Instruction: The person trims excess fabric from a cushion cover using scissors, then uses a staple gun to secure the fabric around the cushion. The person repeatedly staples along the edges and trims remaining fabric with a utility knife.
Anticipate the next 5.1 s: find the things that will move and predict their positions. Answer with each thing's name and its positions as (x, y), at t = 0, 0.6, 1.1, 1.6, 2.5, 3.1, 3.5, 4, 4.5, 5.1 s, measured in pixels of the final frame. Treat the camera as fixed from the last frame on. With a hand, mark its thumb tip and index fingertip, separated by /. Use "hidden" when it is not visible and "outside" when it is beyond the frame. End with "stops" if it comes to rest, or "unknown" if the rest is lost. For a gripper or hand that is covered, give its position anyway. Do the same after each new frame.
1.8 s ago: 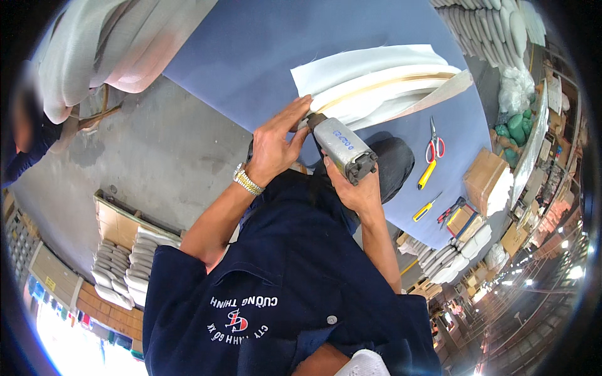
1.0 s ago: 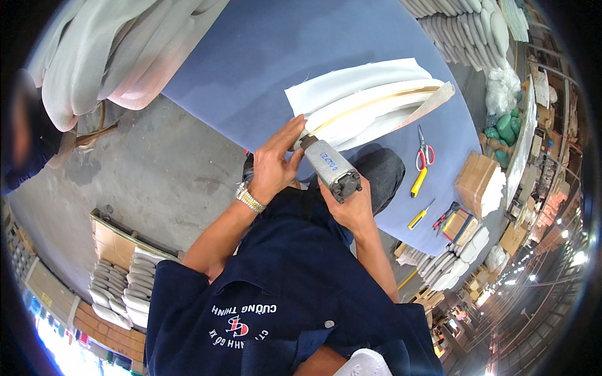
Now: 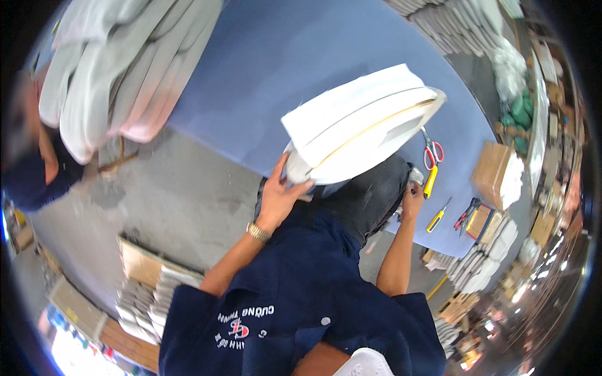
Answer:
grey fabric-covered cushion: (360, 127) (357, 136) (303, 95) (317, 104) (307, 97) (315, 93) (312, 93) (318, 90) (306, 125) (301, 111)
left hand: (312, 183)/(288, 153) (290, 143)/(302, 144) (272, 161)/(252, 140) (287, 183)/(271, 154) (353, 38)/(328, 15) (290, 164)/(266, 128) (289, 163)/(259, 126) (319, 112)/(298, 65) (342, 72)/(331, 27) (257, 147)/(266, 156)
right hand: (407, 184)/(414, 182) (405, 138)/(406, 133) (337, 119)/(322, 118) (336, 97)/(337, 97) (340, 76)/(326, 93) (344, 74)/(335, 89) (332, 104)/(318, 117) (326, 111)/(315, 121) (331, 108)/(320, 117) (348, 97)/(334, 104)

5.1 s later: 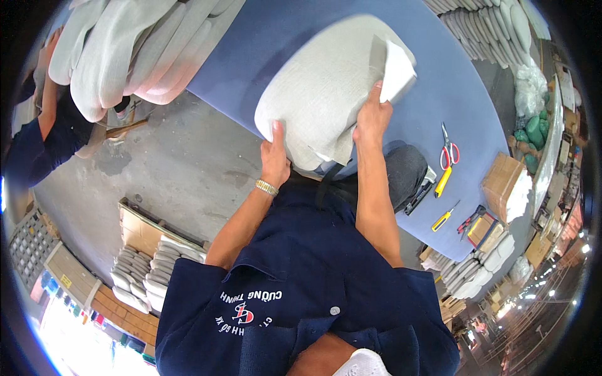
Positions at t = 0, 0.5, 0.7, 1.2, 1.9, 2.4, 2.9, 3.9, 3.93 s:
grey fabric-covered cushion: (329, 92) (352, 109) (360, 109) (354, 101) (357, 98) (356, 88) (353, 74) (359, 85) (358, 86)
left hand: (280, 121)/(286, 132) (282, 96)/(296, 112) (284, 104)/(308, 113) (319, 151)/(302, 123) (314, 143)/(294, 121) (304, 134)/(283, 103) (292, 123)/(281, 97) (289, 129)/(276, 103) (291, 130)/(278, 103)
right hand: (380, 86)/(364, 91) (354, 135)/(351, 143) (348, 136)/(342, 151) (320, 121)/(326, 140) (317, 122)/(326, 146) (312, 118)/(321, 140) (298, 113)/(296, 116) (414, 160)/(411, 158) (421, 172)/(420, 170)

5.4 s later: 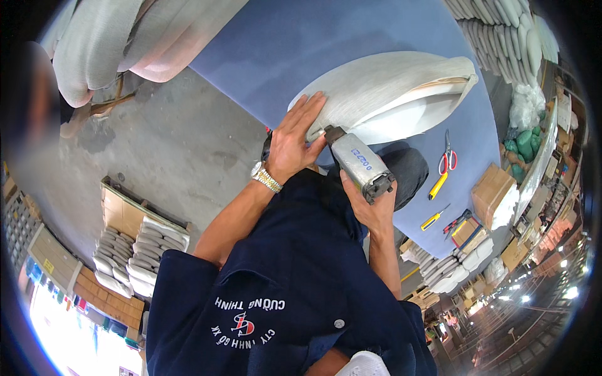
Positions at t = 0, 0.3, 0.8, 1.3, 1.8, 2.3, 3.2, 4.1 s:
grey fabric-covered cushion: (390, 96) (390, 94) (390, 92) (393, 84) (376, 93) (375, 106) (344, 101) (364, 150)
silver pneumatic staple gun: (359, 164) (354, 166) (345, 171) (380, 196) (369, 246) (379, 214) (407, 177) (407, 177)
left hand: (324, 135)/(323, 97) (318, 134)/(322, 98) (312, 143)/(323, 99) (318, 123)/(315, 84) (299, 136)/(308, 101) (303, 154)/(324, 127) (281, 130)/(262, 126) (295, 153)/(280, 149)
right hand: (342, 176)/(353, 162) (340, 177)/(347, 161) (333, 178)/(338, 158) (360, 203)/(374, 185) (354, 242)/(368, 242) (365, 220)/(384, 214) (451, 145)/(458, 142) (437, 154)/(434, 147)

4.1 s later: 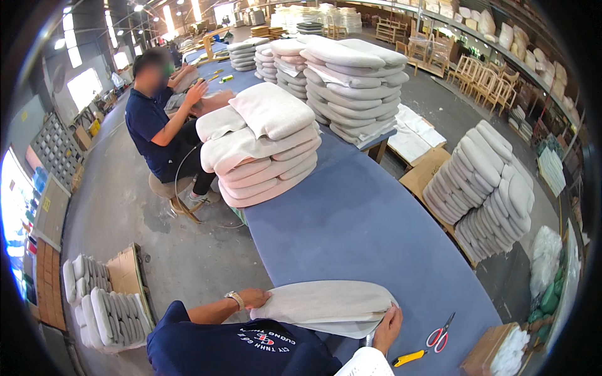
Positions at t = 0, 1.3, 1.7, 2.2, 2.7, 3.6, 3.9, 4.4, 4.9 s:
grey fabric-covered cushion: (325, 305) (359, 302) (357, 305) (358, 315) (360, 316) (344, 312) (344, 316) (342, 309) (347, 310)
silver pneumatic staple gun: (370, 338) (370, 338) (370, 338) (370, 338) (370, 338) (370, 338) (370, 338) (372, 350) (378, 369)
left hand: (274, 294)/(267, 293) (340, 315)/(376, 301) (335, 309)/(374, 298) (352, 312)/(380, 304) (346, 314)/(374, 318) (373, 319)/(388, 303) (369, 322)/(387, 305) (368, 329)/(386, 311) (367, 328)/(386, 311)
right hand: (391, 310)/(390, 307) (373, 311)/(366, 319) (365, 312)/(361, 319) (369, 313)/(365, 320) (370, 323)/(360, 330) (371, 323)/(360, 325) (371, 326)/(362, 323) (352, 339)/(369, 332) (367, 361)/(375, 360)

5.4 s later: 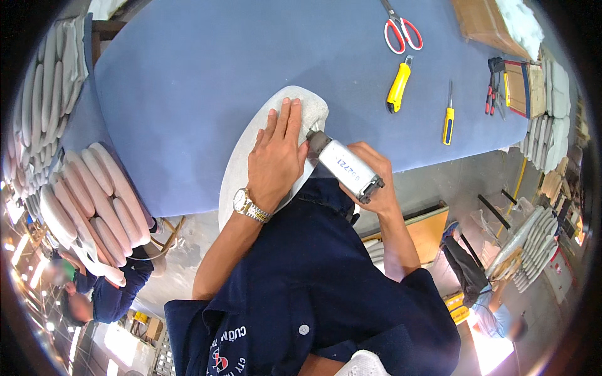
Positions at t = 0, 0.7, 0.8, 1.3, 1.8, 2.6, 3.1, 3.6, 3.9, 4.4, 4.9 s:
silver pneumatic staple gun: (344, 166) (342, 161) (341, 155) (332, 153) (334, 159) (333, 163) (327, 159) (325, 172) (324, 167) (326, 178) (326, 178)
left hand: (299, 144)/(295, 100) (304, 150)/(294, 96) (302, 149)/(288, 90) (290, 142)/(273, 102) (296, 147)/(277, 109) (298, 149)/(286, 104) (285, 144)/(273, 105) (283, 155)/(266, 114) stops
right hand: (337, 180)/(342, 155) (332, 169)/(336, 154) (331, 165)/(334, 151) (324, 164)/(330, 151) (327, 174)/(329, 153) (325, 173)/(327, 158) (319, 171)/(324, 153) (320, 186)/(323, 160) (316, 182)/(320, 157) (320, 191)/(322, 164) (319, 188)/(323, 173)

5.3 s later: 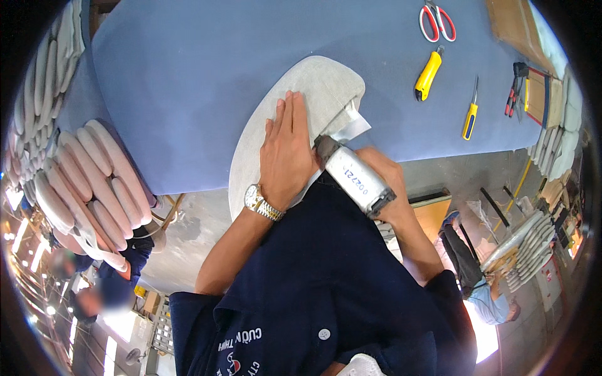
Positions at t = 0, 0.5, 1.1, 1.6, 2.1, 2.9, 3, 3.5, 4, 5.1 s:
grey fabric-covered cushion: (292, 132) (291, 149) (292, 140) (291, 136) (290, 135) (289, 136) (289, 135) (285, 147) (288, 139) (288, 134)
silver pneumatic staple gun: (355, 177) (349, 161) (345, 158) (347, 172) (346, 173) (339, 177) (341, 173) (342, 156) (341, 153) (342, 174)
left hand: (318, 141)/(297, 94) (314, 139)/(308, 80) (306, 143)/(286, 99) (304, 151)/(285, 106) (302, 149)/(285, 103) (297, 148)/(283, 102) (297, 146)/(285, 102) (273, 125)/(268, 92) (297, 150)/(267, 111) (290, 162)/(269, 120)
right hand: (346, 186)/(349, 161) (341, 174)/(344, 152) (339, 166)/(342, 150) (339, 178)/(341, 161) (338, 182)/(342, 165) (332, 186)/(333, 166) (332, 187)/(335, 164) (332, 172)/(335, 149) (332, 167)/(333, 149) (333, 183)/(334, 169)

